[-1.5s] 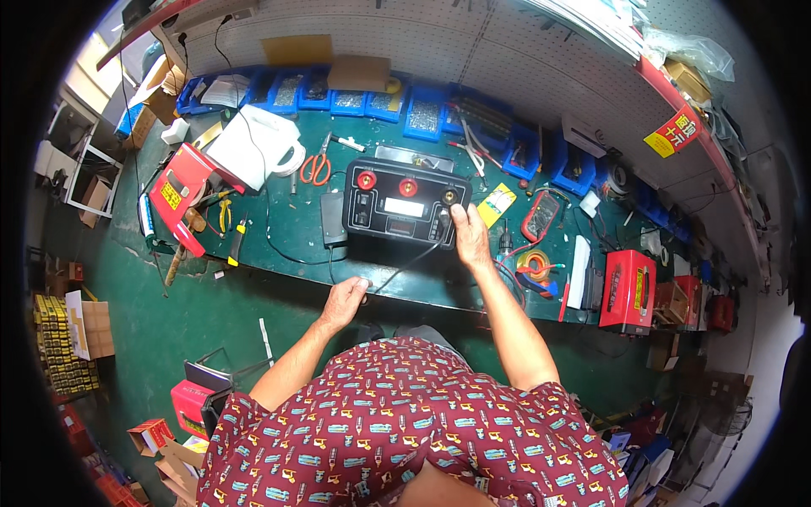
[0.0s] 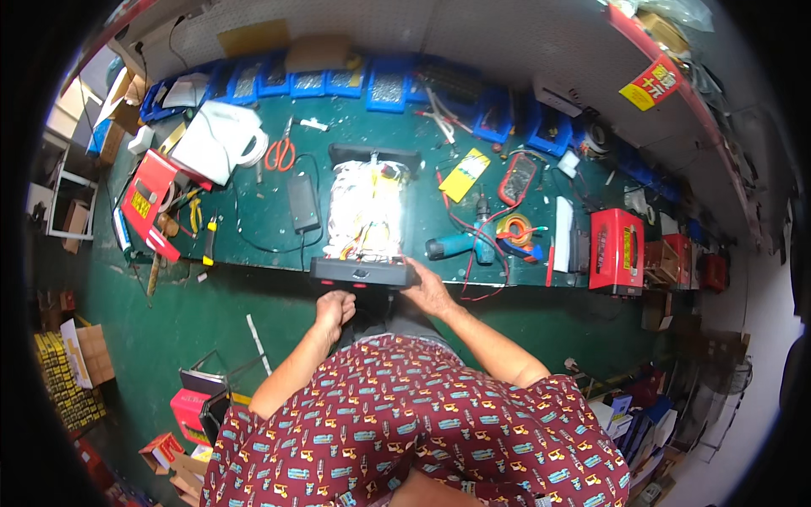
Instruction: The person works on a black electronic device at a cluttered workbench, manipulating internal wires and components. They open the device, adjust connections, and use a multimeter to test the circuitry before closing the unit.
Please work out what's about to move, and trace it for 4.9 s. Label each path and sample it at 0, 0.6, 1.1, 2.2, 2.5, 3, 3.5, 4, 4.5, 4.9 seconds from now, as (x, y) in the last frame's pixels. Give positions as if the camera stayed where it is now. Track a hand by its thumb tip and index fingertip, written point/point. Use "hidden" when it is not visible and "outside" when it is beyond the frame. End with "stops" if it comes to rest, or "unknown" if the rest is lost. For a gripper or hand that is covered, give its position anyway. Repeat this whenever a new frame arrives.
black power adapter with cables: (303, 203) (303, 203) (303, 203) (303, 203) (303, 203) (306, 197) (309, 196) (267, 215) (512, 421) (571, 407)
left hand: (342, 291)/(350, 294) (401, 284)/(404, 293) (407, 292)/(406, 304) (260, 168)/(268, 157) (194, 54)/(187, 50) (188, 46)/(187, 37) (182, 64)/(189, 65) (88, 85)/(100, 72) unknown
right hand: (401, 290)/(406, 258) (406, 270)/(414, 253) (406, 266)/(412, 252) (297, 217)/(295, 208) (260, 240)/(265, 236) (289, 227)/(317, 210) (296, 221)/(319, 209) (253, 258)/(290, 225) (485, 442)/(508, 408) (558, 416)/(559, 404)

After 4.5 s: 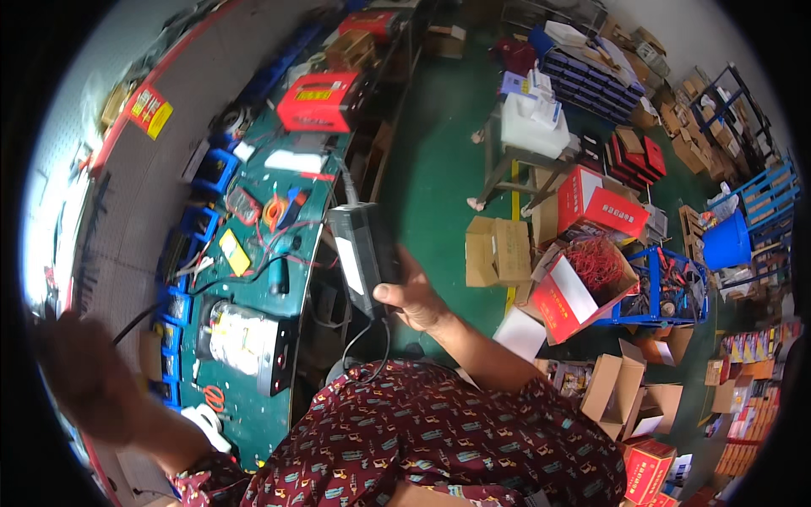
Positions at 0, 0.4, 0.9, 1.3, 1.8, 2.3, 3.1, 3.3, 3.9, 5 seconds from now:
black power adapter with cables: (365, 257) (436, 164) (463, 68) (457, 26) outside (378, 8) (374, 15) stops
right hand: (375, 291)/(371, 255) (440, 181)/(443, 176) (456, 85)/(473, 76) (458, 42)/(463, 31) (475, 9)/(478, 7) (476, 4)/(475, 6) outside outside outside (449, 2)/(449, 6)

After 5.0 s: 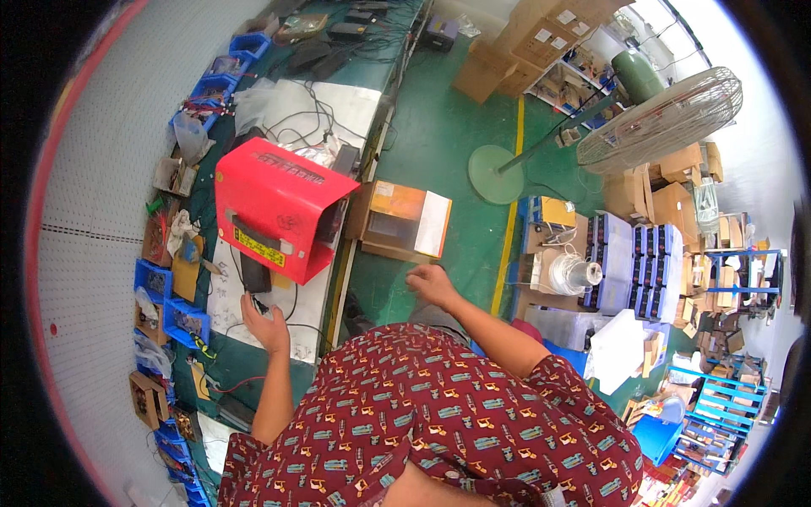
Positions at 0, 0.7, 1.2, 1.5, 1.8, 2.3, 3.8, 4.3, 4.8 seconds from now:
black power adapter with round yellow sticker: hidden (345, 31) (345, 31) (345, 31) (345, 31) (345, 31) hidden hidden (319, 199)
left hand: (273, 308)/(247, 292) (402, 263)/(394, 241) (412, 165)/(407, 148) (378, 135)/(362, 114) (358, 134)/(343, 113) (359, 141)/(341, 116) outside (410, 178)/(409, 186) (403, 238)/(375, 265)
right hand: (407, 278)/(406, 277) (502, 241)/(498, 240) (496, 236)/(493, 237) (487, 219)/(484, 222) (476, 183)/(474, 187) (416, 81)/(418, 78) unknown

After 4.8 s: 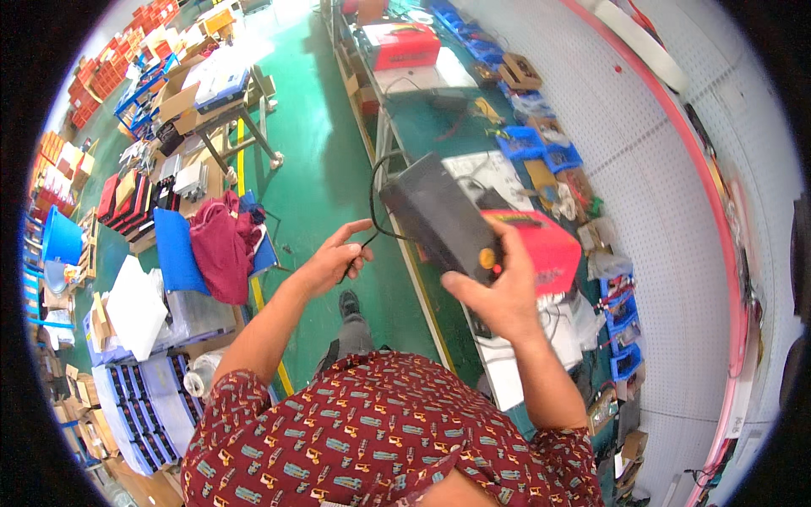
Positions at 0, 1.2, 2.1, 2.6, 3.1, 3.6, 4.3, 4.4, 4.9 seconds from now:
black power adapter with round yellow sticker: (444, 218) (324, 104) (279, 32) (275, 9) outside outside outside outside outside
left hand: (359, 251)/(371, 227) (319, 93)/(325, 101) (274, 24)/(276, 30) (271, 4)/(270, 8) (271, 10)/(274, 11) (262, 8)/(262, 9) outside outside/(288, 0) outside
right hand: (450, 277)/(483, 221) (354, 125)/(351, 137) (298, 36)/(297, 43) (286, 6)/(285, 13) outside outside outside outside outside

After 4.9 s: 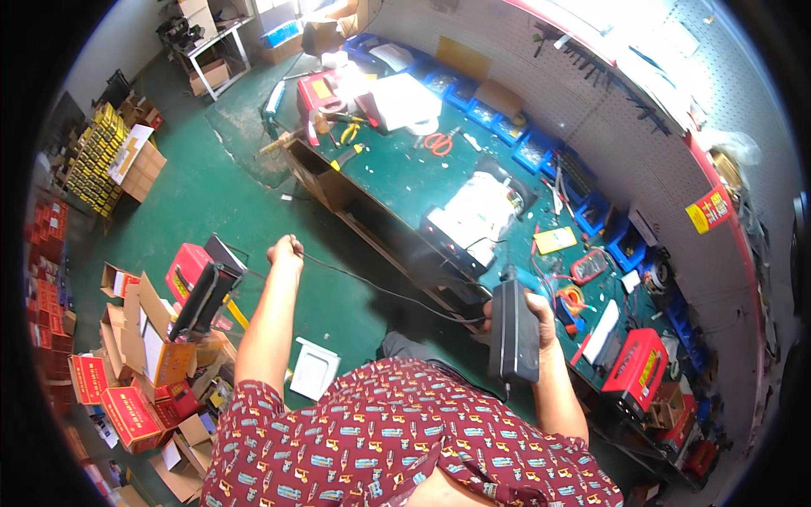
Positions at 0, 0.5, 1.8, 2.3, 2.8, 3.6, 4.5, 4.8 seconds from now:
black power adapter with round yellow sticker: (514, 332) (555, 263) (406, 182) (404, 184) (415, 182) (412, 175) stops
left hand: (287, 236)/(288, 235) (276, 102)/(277, 111) (429, 18)/(428, 23) (413, 21)/(414, 22) (411, 14)/(411, 9) (468, 217)/(460, 216) (453, 213)/(461, 211) (453, 213)/(447, 209)
right hand: (532, 295)/(499, 295) (584, 243)/(543, 240) (417, 183)/(431, 191) (410, 182)/(422, 190) (412, 183)/(426, 183) (481, 227)/(486, 222) (488, 232)/(492, 230) (522, 288)/(526, 286)

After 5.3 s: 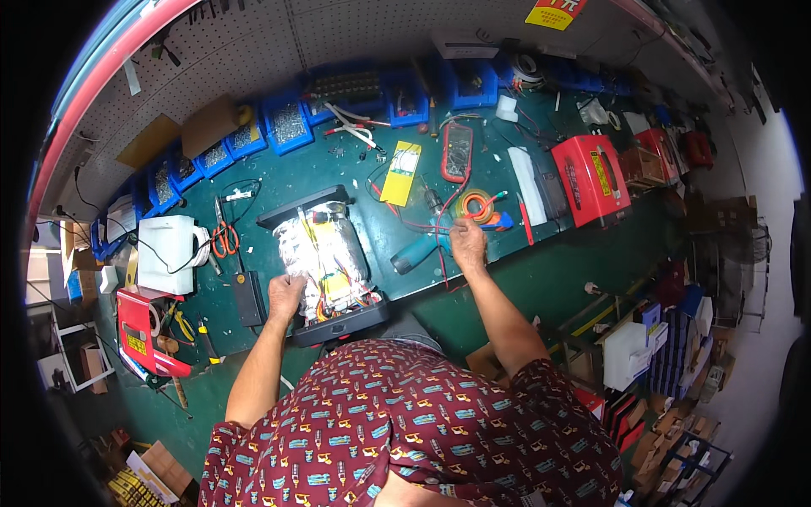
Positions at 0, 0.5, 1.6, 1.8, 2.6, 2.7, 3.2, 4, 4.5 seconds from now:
red and black multimeter test probes: (442, 260) (443, 245) (368, 264) (335, 317) (306, 348) (306, 338) (330, 313) (322, 348) (314, 350)
left hand: (304, 276)/(298, 291) (302, 280)/(297, 295) (314, 314)/(323, 308) (320, 321)/(329, 310) (308, 308)/(320, 306) (306, 310)/(320, 307) (309, 297)/(315, 299) (314, 318)/(313, 305) (292, 328)/(281, 312)
right hand: (454, 228)/(456, 221) (428, 216)/(428, 207) (405, 282)/(400, 270) (373, 316)/(369, 303) (317, 319)/(317, 302) (317, 320)/(316, 301) (333, 304)/(335, 281) (330, 319)/(318, 307) (327, 318)/(319, 315)

